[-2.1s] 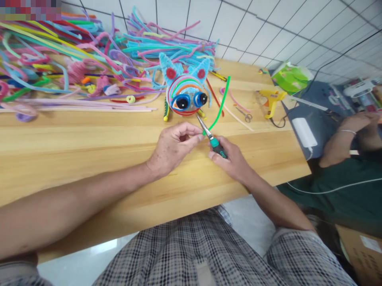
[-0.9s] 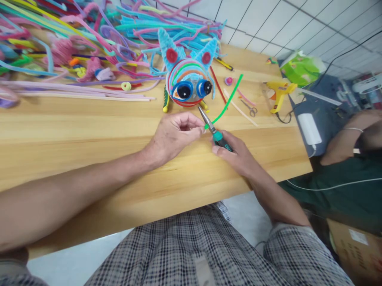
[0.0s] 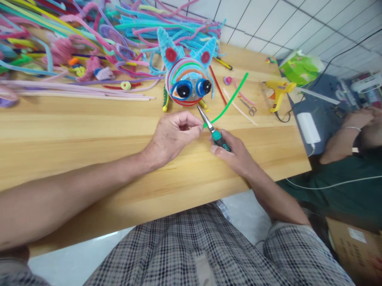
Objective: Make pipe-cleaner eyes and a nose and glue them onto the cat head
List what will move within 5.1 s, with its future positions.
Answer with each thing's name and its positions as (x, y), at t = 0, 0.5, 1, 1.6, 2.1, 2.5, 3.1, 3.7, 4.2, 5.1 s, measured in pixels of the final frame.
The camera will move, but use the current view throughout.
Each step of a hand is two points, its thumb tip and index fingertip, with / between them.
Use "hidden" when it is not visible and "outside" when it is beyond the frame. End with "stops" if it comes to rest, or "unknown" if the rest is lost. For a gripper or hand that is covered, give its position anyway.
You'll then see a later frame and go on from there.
green-handled pliers: (215, 134) (216, 134) (215, 135) (216, 135) (216, 135) (215, 133) (252, 136) (256, 138) stops
long green pipe cleaner: (231, 101) (233, 102) (227, 102) (227, 103) (227, 105) (225, 105) (215, 119) (217, 124) (262, 99) (257, 125)
small green pipe-cleaner piece: hidden hidden hidden hidden hidden hidden hidden hidden (207, 135) (206, 127)
left hand: (204, 129)/(202, 130) (203, 130)/(202, 130) (204, 130)/(202, 130) (203, 129)/(202, 129) (202, 129)/(202, 129) (204, 129)/(201, 128) (205, 129)/(201, 126) (211, 135)/(202, 131) (207, 138)/(201, 137) (207, 129)/(203, 125)
right hand: (210, 147)/(215, 145) (210, 148)/(215, 145) (209, 147)/(215, 145) (210, 147)/(215, 145) (211, 146)/(214, 144) (210, 145)/(213, 145) (246, 147)/(245, 135) (222, 125)/(212, 134) (246, 123)/(252, 134) (205, 128)/(210, 126)

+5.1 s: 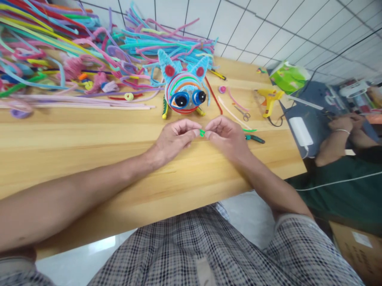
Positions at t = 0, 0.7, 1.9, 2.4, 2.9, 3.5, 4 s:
left hand: (203, 134)/(200, 131) (209, 136)/(199, 132) (210, 137)/(202, 134) (209, 138)/(201, 134) (210, 139)/(202, 135) (211, 145)/(202, 142) (211, 139)/(199, 140)
right hand: (201, 133)/(206, 131) (204, 135)/(202, 130) (204, 135)/(209, 129) (204, 136)/(206, 137) (207, 136)/(207, 139) (209, 137)/(210, 140) (208, 136)/(210, 135)

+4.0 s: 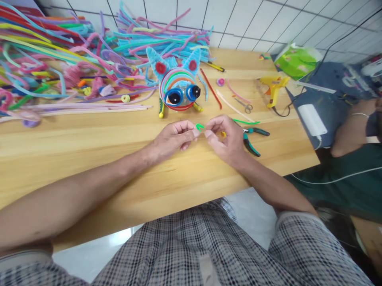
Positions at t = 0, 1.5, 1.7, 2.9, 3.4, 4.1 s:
left hand: (207, 135)/(196, 136) (197, 137)/(194, 134) (197, 133)/(194, 132) (199, 136)/(196, 134) (200, 128)/(194, 132) (200, 132)/(195, 133)
right hand: (204, 132)/(207, 130) (198, 133)/(200, 131) (200, 127)/(202, 127) (198, 132)/(200, 130) (196, 131)/(203, 129) (199, 129)/(202, 128)

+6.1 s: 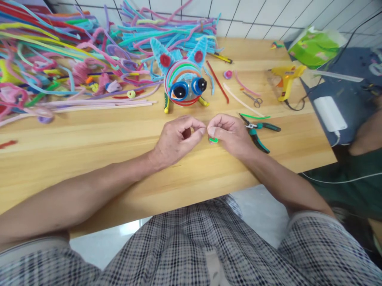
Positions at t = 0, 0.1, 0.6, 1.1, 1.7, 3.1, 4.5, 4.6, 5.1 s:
small green pipe-cleaner piece: (214, 140) (213, 141) (211, 142) (209, 142) (206, 142) (209, 141) (210, 137) (211, 136) (206, 122)
left hand: (203, 131)/(204, 135) (202, 131)/(203, 135) (201, 134)/(205, 138) (198, 135)/(196, 142) (196, 133)/(196, 137) (200, 131)/(204, 133) (205, 140)/(205, 137) (204, 139)/(205, 139) (206, 128)/(199, 131)
right hand: (203, 130)/(209, 132) (202, 131)/(209, 133) (203, 133)/(207, 136) (205, 136)/(204, 140) (201, 135)/(200, 135) (203, 133)/(203, 134) (203, 124)/(206, 126) stops

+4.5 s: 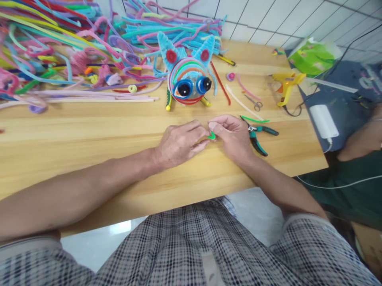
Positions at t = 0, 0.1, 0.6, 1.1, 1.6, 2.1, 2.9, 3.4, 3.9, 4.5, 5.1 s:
small green pipe-cleaner piece: (212, 137) (212, 136) (208, 122) (207, 128) (207, 130) (203, 125) (204, 123) (205, 125) (208, 130) (207, 129) (206, 133)
left hand: (206, 139)/(206, 137) (205, 139)/(206, 139) (208, 128)/(201, 130) (207, 132)/(201, 132) (208, 133)/(203, 133) (205, 124)/(198, 128) (208, 123)/(200, 128) (212, 130)/(202, 134) (209, 134)/(203, 137) (209, 132)/(202, 138) (205, 136)/(201, 141)
right hand: (205, 124)/(207, 126) (204, 124)/(207, 126) (207, 123)/(208, 125) (206, 129)/(209, 133) (207, 127)/(208, 130) (204, 130)/(198, 127) (208, 127)/(205, 127) (209, 129)/(211, 132) (208, 131)/(209, 131) (209, 131)/(211, 133) (209, 134)/(210, 137)

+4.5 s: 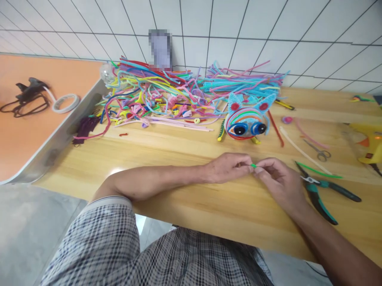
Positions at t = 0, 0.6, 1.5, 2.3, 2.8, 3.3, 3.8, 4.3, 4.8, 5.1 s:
small green pipe-cleaner piece: (253, 166) (251, 169) (245, 159) (243, 142) stops
yellow hot glue gun: (370, 138) (370, 138) (370, 138) (375, 136) outside (304, 144) (286, 147) (282, 145) stops
left hand: (256, 170)/(247, 173) (250, 172)/(244, 175) (227, 148)/(221, 136) (243, 146)/(236, 117) (245, 141)/(236, 113) stops
right hand: (255, 169)/(256, 171) (255, 172)/(255, 175) (253, 163)/(253, 166) (357, 156)/outside (363, 138)/(372, 138) (287, 152)/(287, 152) (277, 153)/(274, 147) (276, 153)/(273, 151) (274, 152)/(272, 147) (273, 151)/(270, 145)

